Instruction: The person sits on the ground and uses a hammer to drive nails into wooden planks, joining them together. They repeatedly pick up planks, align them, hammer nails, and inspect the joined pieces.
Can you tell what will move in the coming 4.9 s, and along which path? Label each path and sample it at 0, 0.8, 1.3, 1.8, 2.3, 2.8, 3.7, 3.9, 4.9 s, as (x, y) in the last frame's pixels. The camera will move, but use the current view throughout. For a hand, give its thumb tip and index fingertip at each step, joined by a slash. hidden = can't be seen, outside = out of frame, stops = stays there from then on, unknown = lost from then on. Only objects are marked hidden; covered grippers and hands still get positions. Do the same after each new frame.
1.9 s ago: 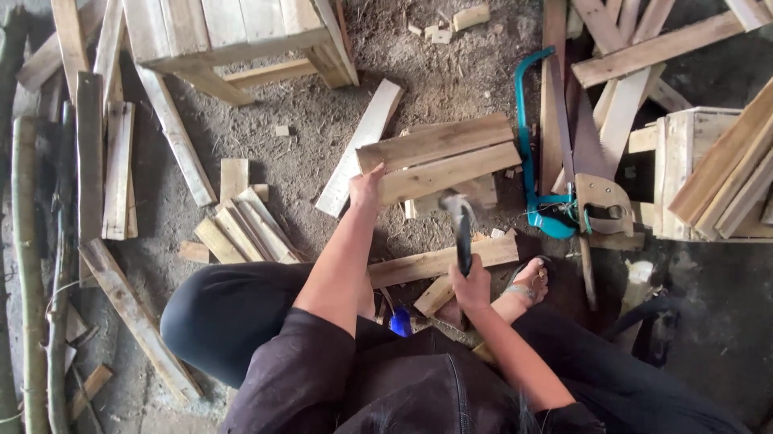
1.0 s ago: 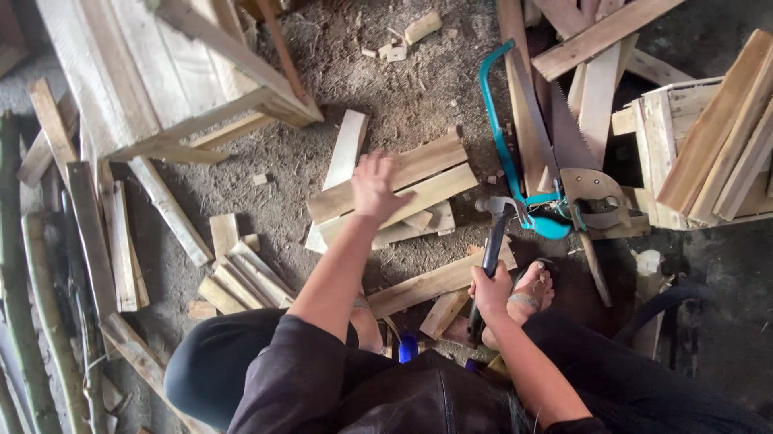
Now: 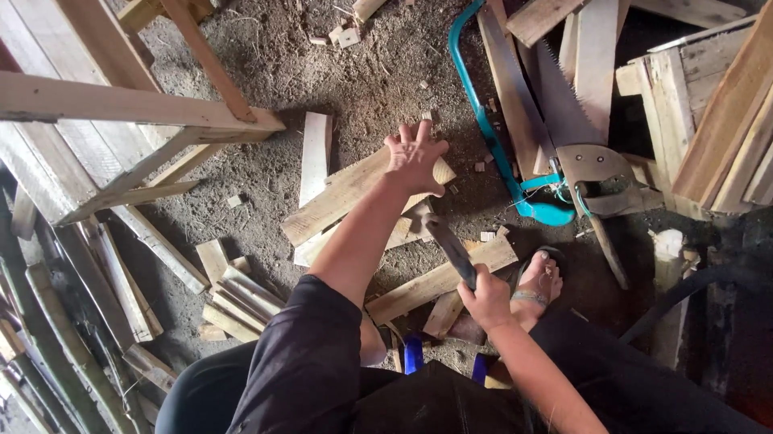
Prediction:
claw hammer with dark handle: (451, 247) (466, 241) (505, 174) (503, 188) stops
panel of two joined planks: (362, 201) (382, 210) (281, 275) (165, 384) outside outside (221, 382) (215, 385) (261, 297)
left hand: (436, 187)/(438, 155) (436, 184)/(436, 147) (304, 253)/(265, 189) outside outside outside (212, 422)/(202, 380) (221, 418)/(210, 384) (291, 339)/(279, 323)
right hand: (461, 281)/(471, 273) (467, 282)/(480, 271) (520, 214)/(529, 205) (348, 288)/(335, 297) outside (283, 413)/(280, 390) (266, 427)/(269, 414) outside/(258, 420) (312, 338)/(314, 301)

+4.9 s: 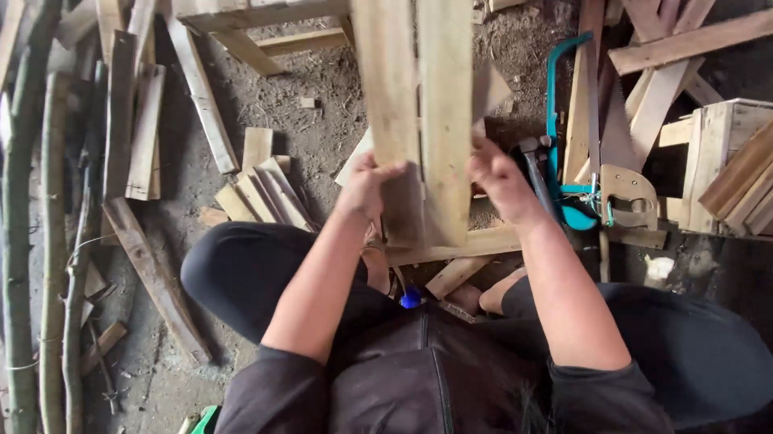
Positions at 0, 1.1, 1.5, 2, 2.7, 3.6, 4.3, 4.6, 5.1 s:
panel of two joined planks: (419, 108) (285, 41) (292, 73) (252, 59) (209, 37) outside outside (341, 58) (431, 88)
whitish plank: (355, 163) (355, 163) (355, 163) (355, 163) (355, 163) (397, 108) (443, 58) (579, 63) (533, 138)
long tan plank: (459, 246) (554, 163) (574, 158) (528, 194) (537, 197) (534, 229) stops
short tan plank: (457, 275) (504, 178) (521, 150) (489, 182) (508, 216) stops
left hand: (409, 168)/(400, 151) (318, 134)/(297, 128) (314, 152)/(293, 141) (260, 117)/(234, 108) (238, 96)/(202, 80) (240, 131)/(212, 108) (242, 125)/(229, 99) (330, 132)/(324, 120) (404, 143)/(403, 127)
right hand: (465, 154)/(462, 135) (540, 189)/(566, 182) (559, 186)/(587, 159) (522, 199)/(534, 191) (525, 172)/(540, 159) (374, 145)/(372, 162) (459, 125)/(466, 103) (556, 169)/(566, 120) (537, 211)/(575, 147)

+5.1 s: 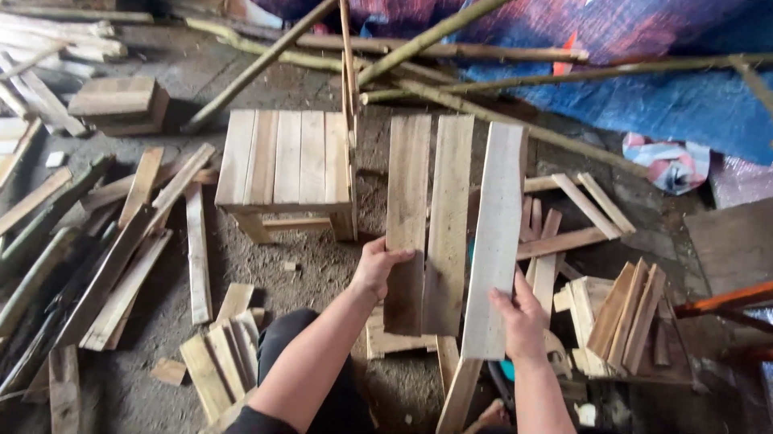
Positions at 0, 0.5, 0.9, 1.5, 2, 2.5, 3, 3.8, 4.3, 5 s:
panel of two joined planks: (428, 225) (427, 226) (433, 217) (443, 235) (440, 235) (446, 241) (442, 231) (382, 268) (376, 277) (349, 281)
whitish plank: (495, 241) (486, 240) (493, 232) (510, 244) (505, 246) (506, 253) (499, 245) (422, 265) (416, 259) (392, 268)
left hand: (409, 255)/(408, 246) (413, 256)/(405, 248) (417, 253)/(410, 244) (426, 265)/(421, 252) (421, 268)/(415, 256) (424, 274)/(419, 262) (412, 267)/(410, 254) (368, 281)/(364, 278) (366, 289)/(359, 293) (344, 294)/(335, 297)
right hand: (494, 295)/(507, 262) (481, 290)/(497, 258) (487, 287)/(506, 255) (488, 287)/(509, 260) (489, 286)/(518, 241) (510, 265)/(512, 264) (488, 262)/(493, 251) (418, 280)/(421, 274) (411, 280)/(422, 275) (389, 286)/(392, 280)

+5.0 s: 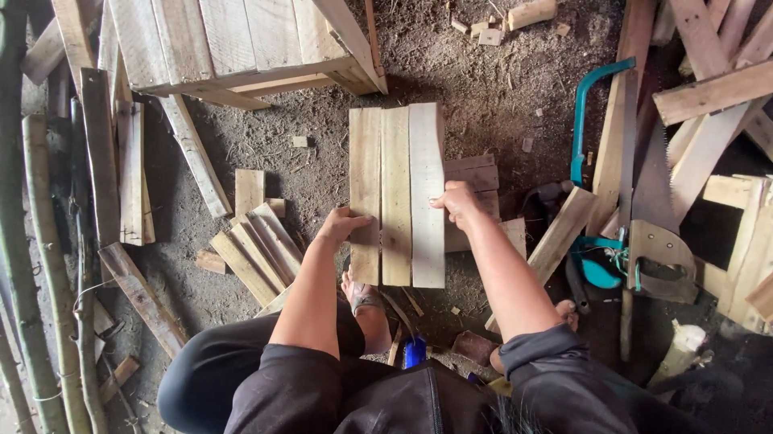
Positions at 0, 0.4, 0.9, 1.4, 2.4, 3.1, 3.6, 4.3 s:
panel of two joined planks: (380, 197) (374, 198) (416, 195) (429, 183) stops
whitish plank: (428, 195) (418, 193) (458, 185) (480, 191) (485, 186) (493, 196) stops
long tan plank: (546, 256) (546, 256) (546, 256) (546, 256) (546, 256) (535, 258) (528, 261) (602, 252)
left hand: (374, 220)/(367, 218) (366, 221)/(359, 220) (405, 221)/(398, 224) (457, 218)/(472, 198) (456, 216)/(472, 202) (454, 211)/(470, 198) stops
right hand: (432, 205)/(438, 195) (424, 201)/(426, 193) (467, 198)/(477, 187) (486, 203)/(486, 190) (496, 196)/(499, 175) (538, 288)/(555, 275) (512, 300)/(530, 301) (589, 287)/(594, 297)

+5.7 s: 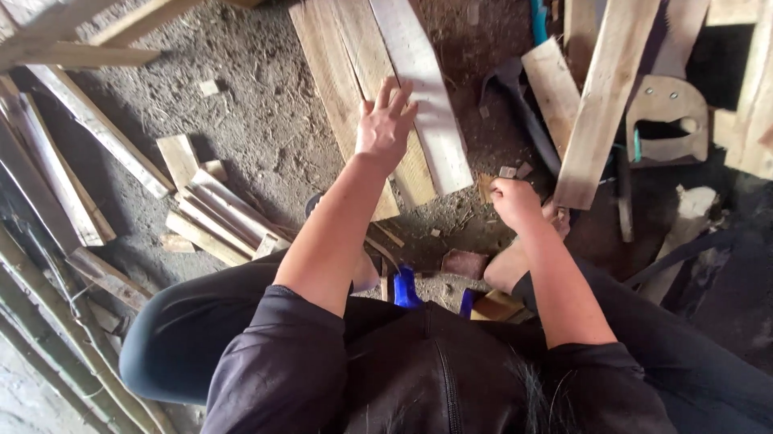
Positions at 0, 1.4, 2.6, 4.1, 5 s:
left hand: (389, 126)/(418, 104) (391, 123)/(411, 104) (409, 119)/(417, 103) (422, 132)/(420, 72) (421, 131)/(419, 70)
right hand: (496, 196)/(492, 191) (418, 218)/(416, 215) (415, 252)/(415, 249) (456, 66)/(455, 62) (442, 76)/(441, 73)

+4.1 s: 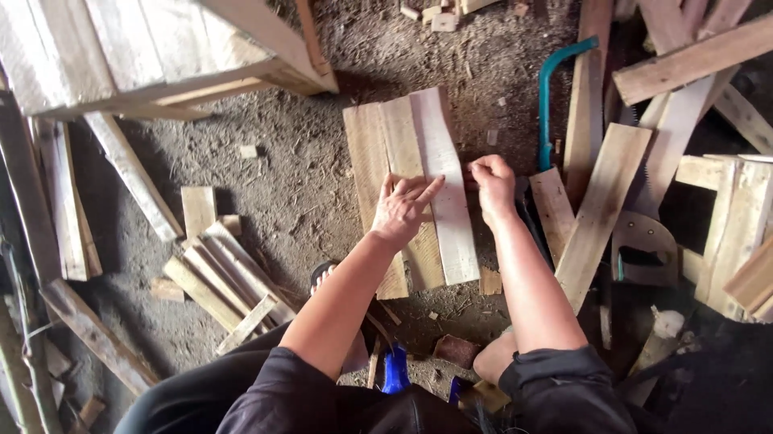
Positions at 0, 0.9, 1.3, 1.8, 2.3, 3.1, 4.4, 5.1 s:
left hand: (436, 220)/(443, 173) (434, 218)/(442, 169) (436, 220)/(443, 169) (437, 219)/(438, 165) (435, 222)/(437, 166) (440, 191)/(439, 184) (444, 190)/(441, 185) (448, 194)/(442, 192)
right hand: (472, 167)/(471, 163) (458, 172)/(457, 169) (462, 177)/(461, 171) (461, 186)/(455, 173) (457, 181)/(450, 176) (446, 184)/(447, 190) (465, 197)/(460, 172) (542, 243)/(550, 230)

